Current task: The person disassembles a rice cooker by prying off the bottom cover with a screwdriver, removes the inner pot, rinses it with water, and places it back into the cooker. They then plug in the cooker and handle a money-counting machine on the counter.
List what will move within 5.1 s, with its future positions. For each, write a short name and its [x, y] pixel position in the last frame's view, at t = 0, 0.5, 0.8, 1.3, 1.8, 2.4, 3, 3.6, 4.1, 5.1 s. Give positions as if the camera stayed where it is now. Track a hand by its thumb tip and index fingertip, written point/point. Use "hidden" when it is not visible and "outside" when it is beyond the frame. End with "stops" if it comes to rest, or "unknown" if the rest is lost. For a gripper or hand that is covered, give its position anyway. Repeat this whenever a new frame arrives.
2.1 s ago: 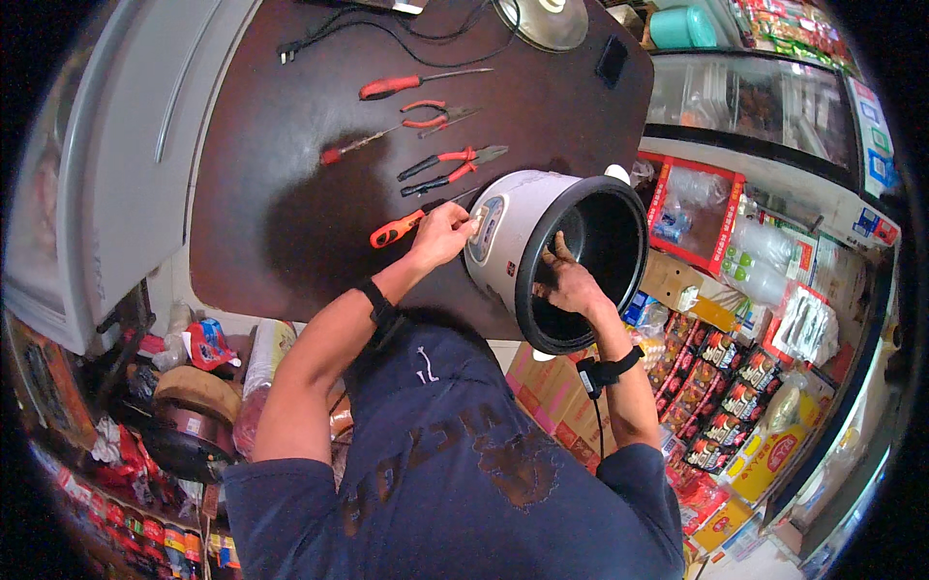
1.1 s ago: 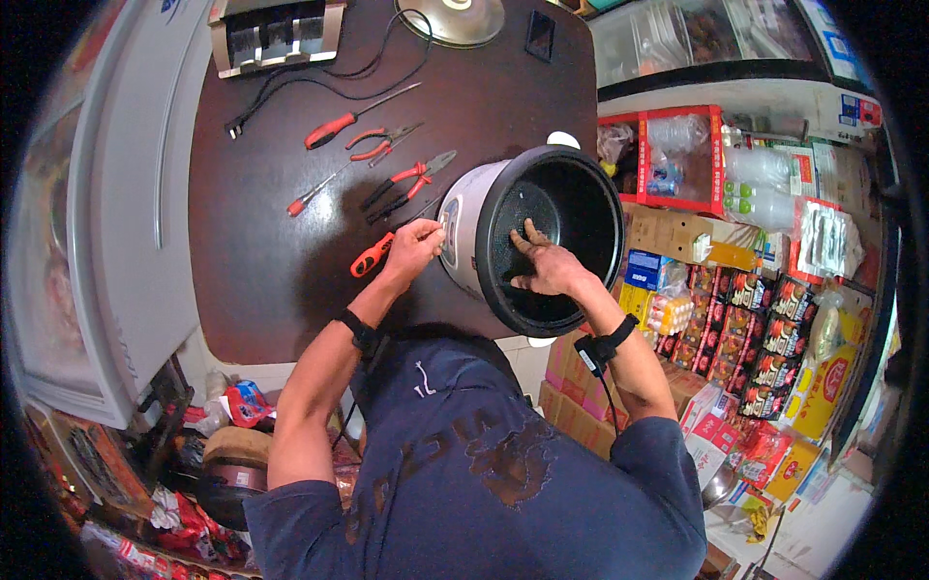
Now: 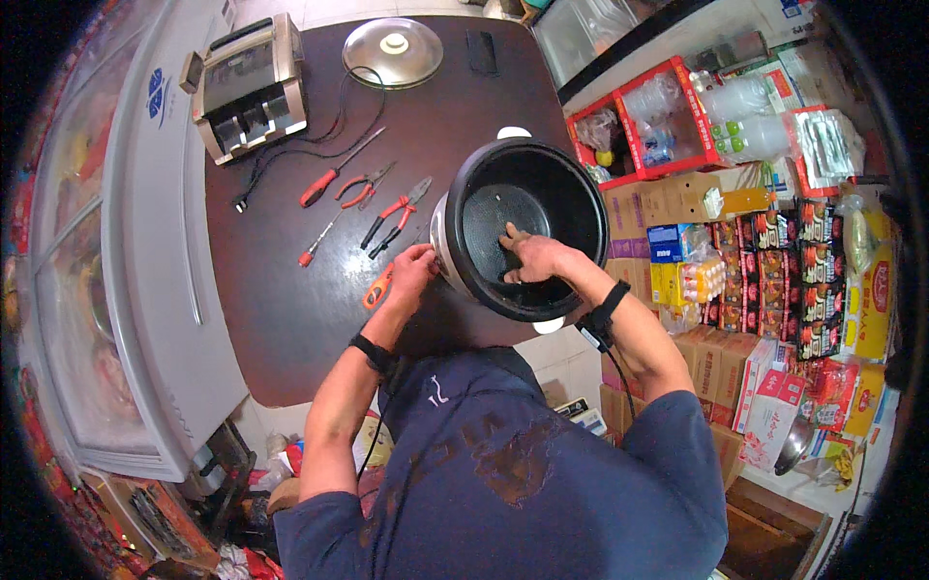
black inner pot: [525, 229] [529, 230] [530, 230] [527, 229] [538, 227] [538, 224] [530, 229] [522, 228] [510, 226] [507, 215]
left hand: [433, 250]/[438, 248] [435, 246]/[433, 255] [432, 247]/[434, 253] [430, 251]/[438, 248] [441, 246]/[435, 249] [438, 253]/[443, 243] [438, 244]/[433, 249] [406, 264]/[407, 268] [402, 255]/[400, 245] [486, 274]/[462, 250]
right hand: [508, 281]/[501, 234] [511, 284]/[504, 238] [510, 280]/[504, 236] [513, 286]/[505, 240] [522, 286]/[510, 239] [517, 279]/[509, 234] [518, 284]/[508, 237] [564, 249]/[562, 227] [576, 250]/[593, 226] [575, 228]/[555, 199]

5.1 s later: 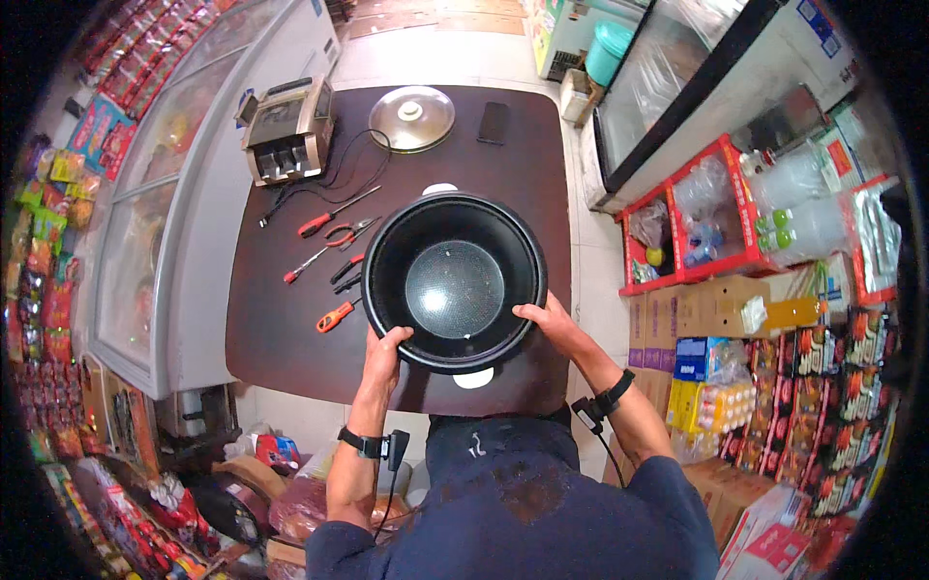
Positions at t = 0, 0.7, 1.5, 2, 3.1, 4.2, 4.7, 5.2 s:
black inner pot: [454, 283] [476, 242] [553, 72] [486, 54] outside outside outside outside
left hand: [406, 330]/[399, 305] [496, 361]/[428, 325] [561, 109]/[540, 101] [529, 54]/[542, 56] outside outside outside outside
right hand: [514, 309]/[511, 276] [576, 254]/[552, 228] [623, 85]/[604, 72] outside outside outside outside outside

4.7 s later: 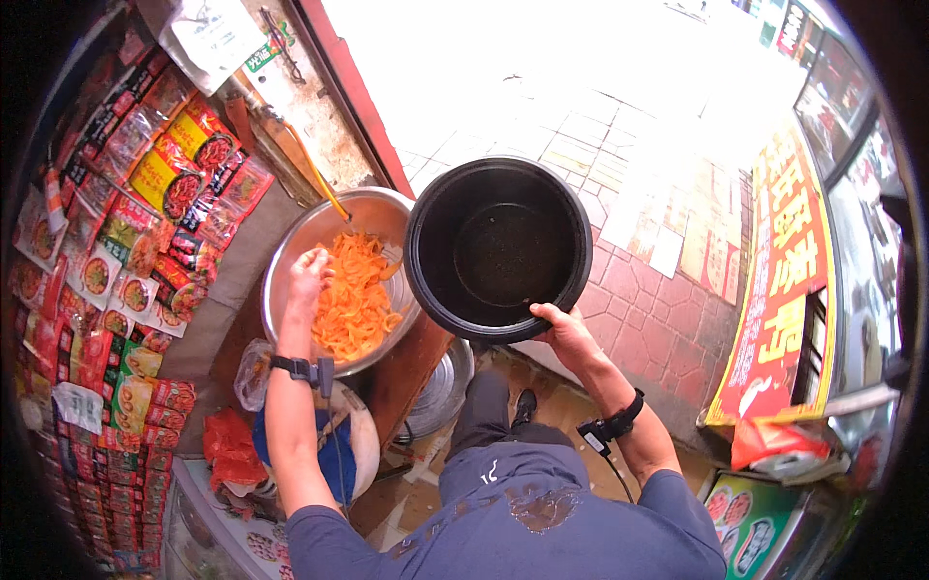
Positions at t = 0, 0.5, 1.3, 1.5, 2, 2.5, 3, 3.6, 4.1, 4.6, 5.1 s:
black inner pot: [498, 249] [492, 180] [459, 168] [441, 169] [433, 173] [434, 180] stops
orange water hose: [316, 174] [312, 185] [352, 161] [349, 163] [340, 171] stops
left hand: [323, 251]/[325, 250] [323, 197]/[317, 197] [348, 164]/[351, 168] [345, 169]/[346, 177] [265, 135]/[266, 127] [275, 121]/[268, 128] stops
right hand: [535, 304]/[535, 291] [518, 205]/[531, 197] [490, 171]/[501, 169] [471, 171]/[480, 176] [469, 173]/[469, 178] [471, 180]/[470, 184] [477, 186]/[475, 189] stops

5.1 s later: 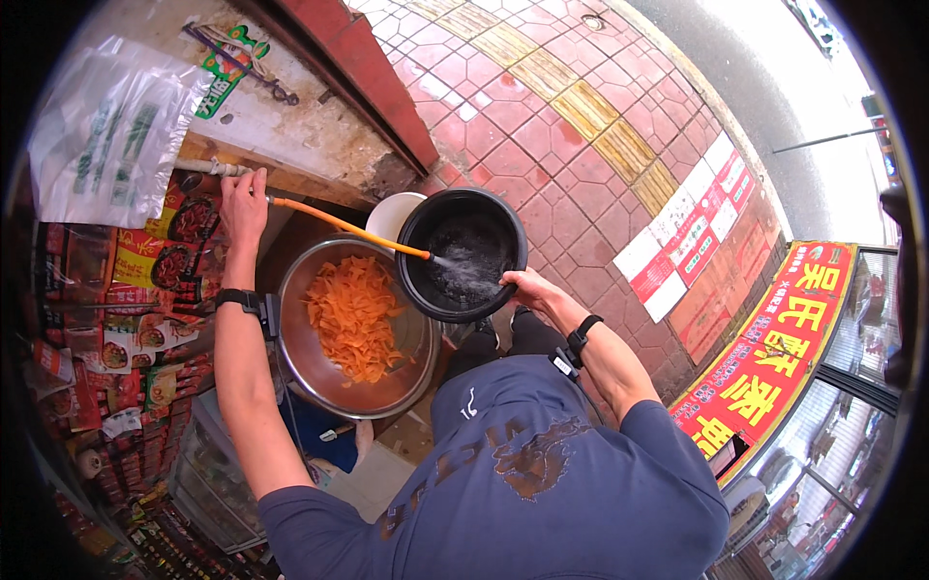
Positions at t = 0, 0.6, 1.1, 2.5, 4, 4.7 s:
black inner pot: [462, 255] [462, 254] [465, 254] [413, 507] outside outside
left hand: [262, 171]/[255, 172] [263, 172]/[256, 173] [252, 204]/[244, 181] [430, 534]/[429, 526] outside outside
right hand: [501, 277]/[500, 276] [499, 278]/[497, 274] [502, 279]/[503, 281] [448, 492]/[443, 487] outside outside

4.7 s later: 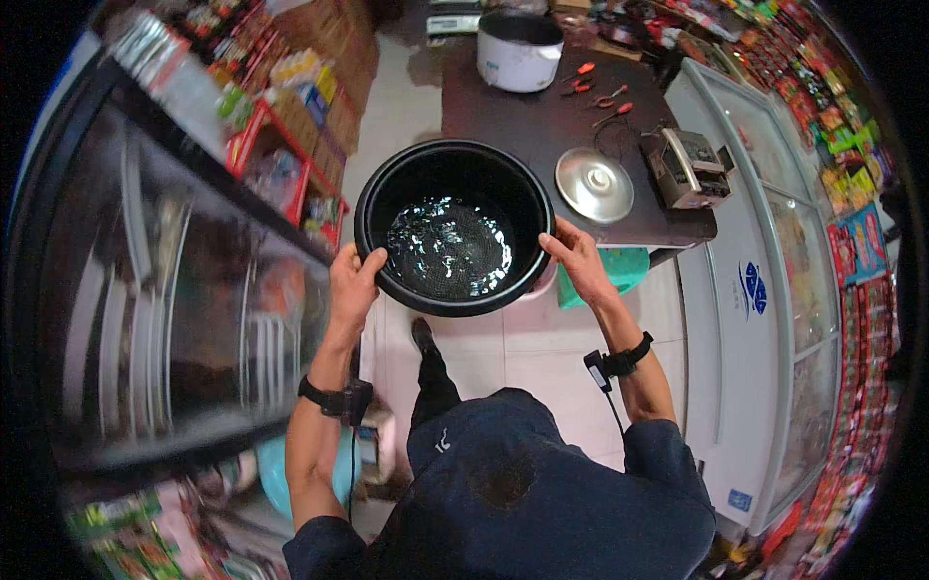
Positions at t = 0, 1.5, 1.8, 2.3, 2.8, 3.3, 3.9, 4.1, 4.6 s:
white rice cooker body: [520, 52] [520, 52] [520, 52] [524, 71] [521, 68] [522, 53] [588, 34] [612, 36] [672, 49]
black inner pot: [456, 228] [526, 30] [524, 43] [527, 53] [527, 54] [528, 37] [594, 23] [617, 25] [675, 40]
left hand: [382, 250]/[378, 253] [502, 25]/[510, 23] [505, 34]/[514, 31] [510, 38]/[503, 48] [564, 43]/[559, 66] [566, 37]/[554, 50] [613, 20]/[613, 39] [627, 21]/[628, 36] [673, 30]/[675, 44]
right hand: [544, 238]/[535, 224] [546, 62]/[554, 65] [529, 84]/[541, 90] [538, 90]/[543, 107] [478, 75]/[496, 89] [489, 54]/[496, 71] [579, 32]/[579, 51] [614, 36]/[611, 52] [683, 51]/[680, 66]

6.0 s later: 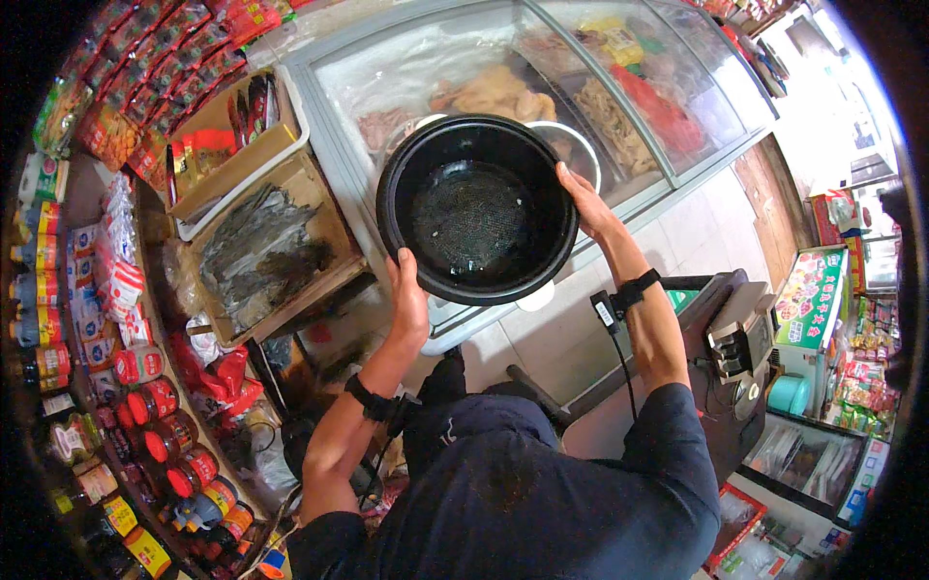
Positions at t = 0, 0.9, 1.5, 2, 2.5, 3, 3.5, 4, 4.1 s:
white rice cooker body: [479, 217] [473, 224] [473, 224] [473, 224] [473, 224] [473, 224] [473, 224] [466, 222] [454, 224]
black inner pot: [478, 209] [479, 198] [479, 198] [479, 198] [479, 198] [479, 198] [479, 198] [441, 197] [422, 195]
black power cord: [705, 366] [705, 366] [704, 383] [664, 436] [459, 489] [396, 455] [561, 394] [556, 355] [548, 346]
left hand: [399, 249]/[403, 239] [648, 375]/[651, 368] [682, 367]/[681, 358] [678, 478]/[688, 459] outside [207, 557]/[193, 523] [480, 312]/[490, 305] [425, 294]/[424, 287] [384, 292]/[387, 289]
right hand: [557, 164]/[538, 170] [613, 454]/[621, 442] [628, 482]/[636, 471] [609, 437]/[615, 415] [548, 418]/[548, 415] [611, 356]/[618, 352] [635, 331]/[626, 319] [619, 311]/[624, 297] [607, 309]/[613, 296]

